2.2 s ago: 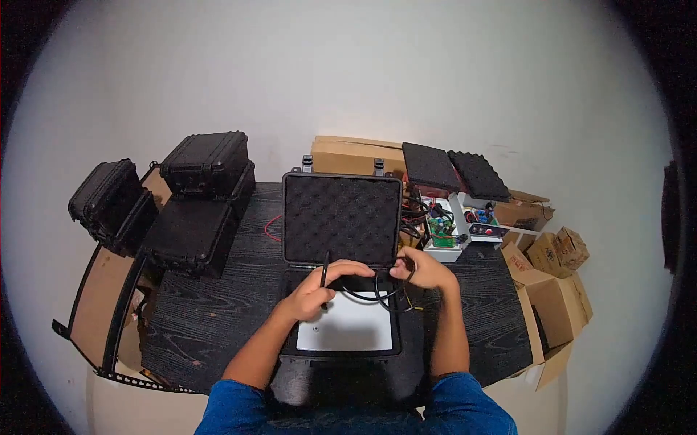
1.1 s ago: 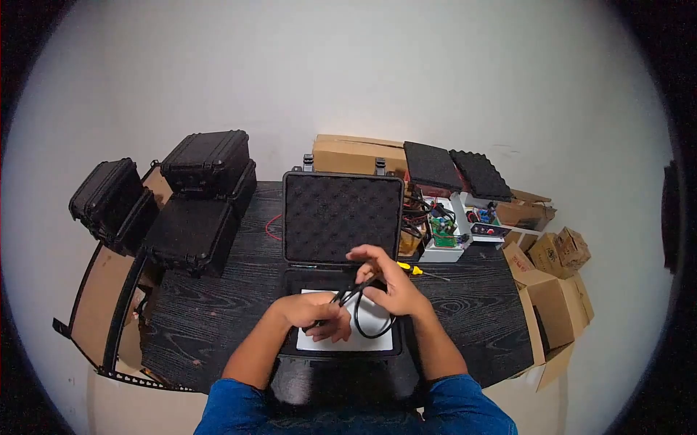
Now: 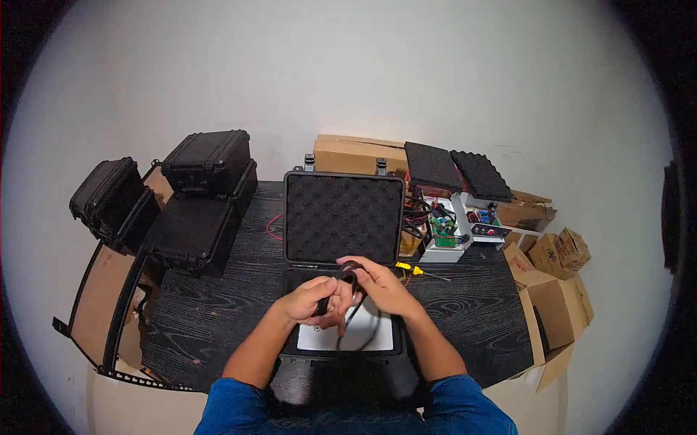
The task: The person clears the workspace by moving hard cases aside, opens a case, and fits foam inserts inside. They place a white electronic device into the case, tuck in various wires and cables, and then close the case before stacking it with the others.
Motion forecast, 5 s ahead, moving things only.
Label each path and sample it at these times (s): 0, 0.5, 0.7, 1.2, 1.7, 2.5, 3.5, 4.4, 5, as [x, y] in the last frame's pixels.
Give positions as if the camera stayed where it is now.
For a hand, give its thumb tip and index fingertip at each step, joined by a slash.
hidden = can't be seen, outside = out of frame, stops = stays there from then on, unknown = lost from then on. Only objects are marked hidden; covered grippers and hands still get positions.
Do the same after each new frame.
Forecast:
black cable with yellow and blue wires: [347, 277] [348, 268] [337, 284] [339, 276] [344, 265] [343, 271] [316, 280] [341, 290] [341, 281]
left hand: [331, 275]/[335, 310] [313, 247]/[331, 261] [303, 243]/[326, 245] [319, 249]/[337, 240] [357, 271]/[361, 281] [328, 254]/[342, 289] [300, 232]/[312, 249] [341, 258]/[346, 274] [344, 264]/[353, 287]
right hand: [354, 268]/[341, 266] [346, 290]/[355, 238] [343, 307]/[346, 249] [350, 297]/[332, 300] [363, 280]/[358, 277] [380, 251]/[375, 250] [351, 314]/[331, 300] [360, 275]/[354, 280] [382, 260]/[373, 263]

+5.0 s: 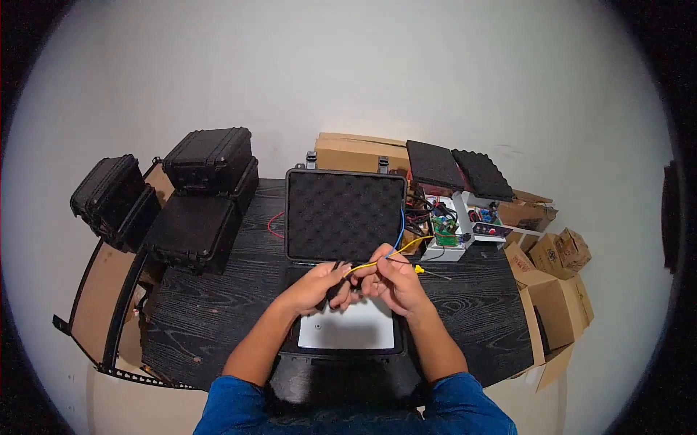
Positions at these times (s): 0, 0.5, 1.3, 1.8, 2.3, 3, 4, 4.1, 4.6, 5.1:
black cable with yellow and blue wires: [343, 278] [348, 286] [354, 273] [358, 284] [352, 300] [353, 272] [297, 274] [294, 278] [285, 275] [286, 279]
left hand: [346, 262]/[354, 285] [334, 245]/[341, 264] [350, 263]/[350, 287] [357, 277]/[338, 299] [350, 280]/[337, 306] [359, 278]/[358, 287] [296, 276]/[303, 276] [290, 275]/[298, 277] [286, 272]/[296, 278] [280, 270]/[287, 276]
right hand: [384, 258]/[375, 261] [396, 263]/[386, 265] [393, 244]/[386, 244] [376, 275]/[372, 248] [357, 296]/[348, 277] [371, 256]/[359, 258] [311, 267]/[299, 253] [306, 270]/[292, 259] [297, 269]/[288, 261] [293, 272]/[286, 262]

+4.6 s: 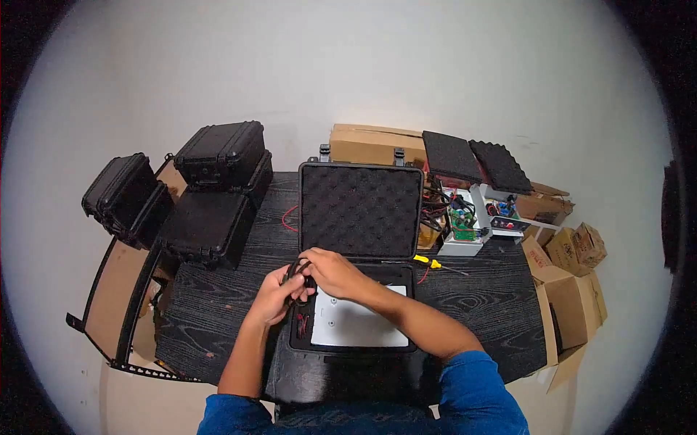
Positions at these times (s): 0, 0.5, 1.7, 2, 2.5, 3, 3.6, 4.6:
black cable with yellow and blue wires: [298, 272] [300, 275] [301, 282] [302, 277] [309, 276] [309, 281] [336, 272] [355, 278]
left hand: [299, 269]/[310, 274] [293, 266]/[300, 272] [310, 299]/[302, 264] [304, 283]/[302, 263] [307, 281]/[307, 264] [315, 291]/[307, 276] [324, 269]/[318, 265] [333, 280]/[321, 271]
right hand: [310, 265]/[301, 257] [306, 268]/[299, 258] [312, 272]/[306, 262] [316, 275]/[307, 265] [321, 271]/[317, 263] [333, 268]/[330, 255] [360, 273]/[357, 266] [390, 278]/[383, 278]

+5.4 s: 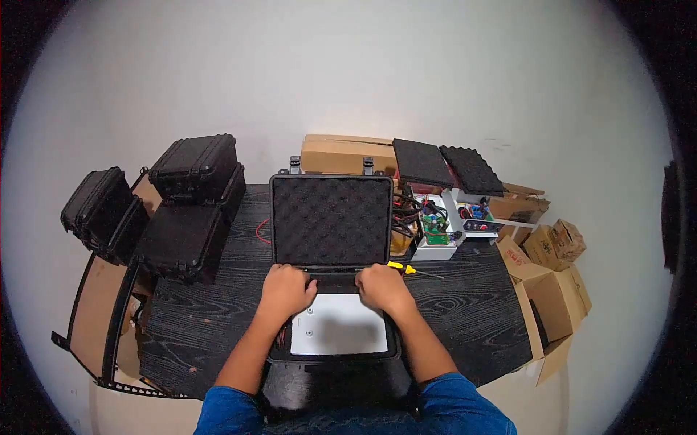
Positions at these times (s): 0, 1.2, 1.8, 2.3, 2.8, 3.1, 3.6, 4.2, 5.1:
black cable with metal connector and thin red wire: hidden [407, 194] [439, 189] [340, 253] [337, 278] [328, 274] [330, 281] [332, 281] [336, 283]
left hand: [313, 284]/[301, 281] [319, 287]/[302, 285] [326, 277]/[322, 259] [278, 242]/[298, 229] [320, 264]/[331, 262] [317, 274]/[320, 261] [307, 288]/[311, 278] [299, 285]/[303, 277] [301, 283]/[303, 284]
right hand: [365, 286]/[364, 285] [416, 207]/[418, 202] [465, 214]/[462, 212] [389, 250]/[386, 250] [348, 308]/[341, 281] [344, 281]/[342, 268] [354, 282]/[351, 272] [360, 280]/[362, 279] [427, 223]/[427, 221]

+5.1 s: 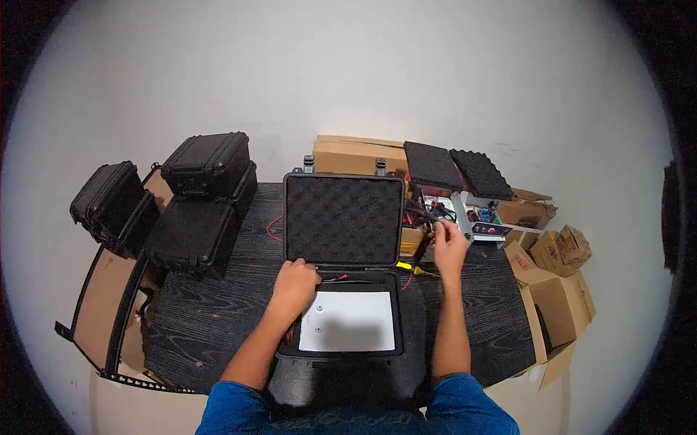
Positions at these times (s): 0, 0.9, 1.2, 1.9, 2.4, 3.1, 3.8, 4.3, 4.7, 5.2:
black cable with red and blue wires: [426, 231] [352, 250] [350, 275] [334, 279] [336, 283] stops
left hand: [311, 281]/[313, 281] [303, 249]/[303, 219] [324, 255]/[333, 250] [316, 277]/[321, 270] [318, 287]/[318, 281] [314, 284]/[314, 278] [312, 286]/[317, 278] [313, 293]/[312, 280] [318, 306]/[311, 280] [313, 311]/[305, 276]
right hand: [437, 225]/[437, 222] [406, 242]/[400, 247] [375, 287]/[369, 274] [346, 286]/[344, 276] [350, 288]/[351, 280] [379, 285]/[372, 278] [363, 292]/[353, 279] [359, 293]/[356, 286] [394, 242]/[396, 223] [415, 245]/[417, 216]

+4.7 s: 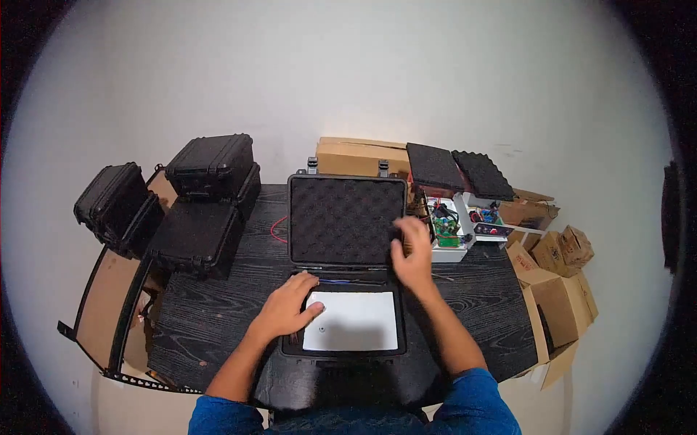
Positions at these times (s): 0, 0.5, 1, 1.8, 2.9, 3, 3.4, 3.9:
black foam-lined hard case with small sticker: [346, 268] [347, 277] [345, 309] [345, 314] [292, 298] [253, 285] [172, 244] [159, 180]
left hand: [322, 306]/[315, 280] [317, 310]/[309, 276] [280, 327]/[288, 319] [310, 370]/[299, 333] [238, 356]/[213, 301] [191, 337]/[178, 284] [114, 270]/[123, 239] [106, 200]/[118, 181]
right hand: [397, 242]/[399, 223] [417, 245]/[420, 217] [414, 350]/[396, 328] [387, 372]/[391, 337] [348, 366]/[349, 323] [320, 360]/[309, 318] [223, 302]/[200, 267] [189, 223]/[174, 188]

